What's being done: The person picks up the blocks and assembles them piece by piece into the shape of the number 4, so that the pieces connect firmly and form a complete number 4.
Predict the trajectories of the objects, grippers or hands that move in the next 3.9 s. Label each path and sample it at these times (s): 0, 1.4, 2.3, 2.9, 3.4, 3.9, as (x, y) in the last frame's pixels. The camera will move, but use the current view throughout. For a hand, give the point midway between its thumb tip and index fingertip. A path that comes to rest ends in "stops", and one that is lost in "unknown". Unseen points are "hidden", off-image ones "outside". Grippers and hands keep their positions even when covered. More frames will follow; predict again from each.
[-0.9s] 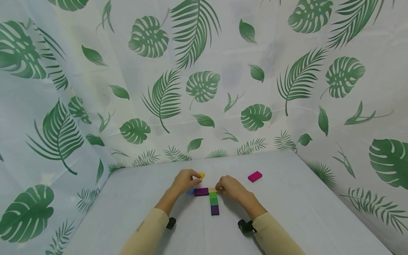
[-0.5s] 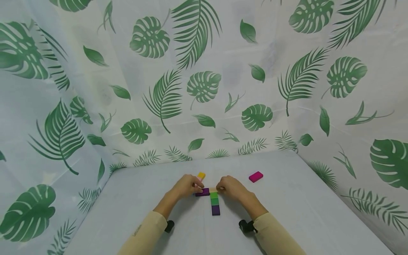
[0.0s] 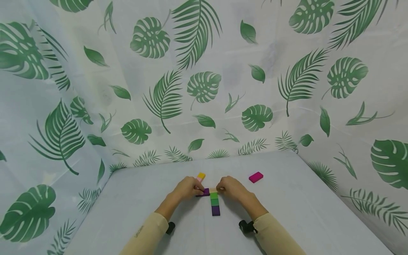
magenta rectangular block: (256, 177) hidden (254, 176) (243, 177) (236, 177) (227, 178)
right hand: (227, 191) (244, 175) (261, 177) (250, 178) (244, 178) (236, 179)

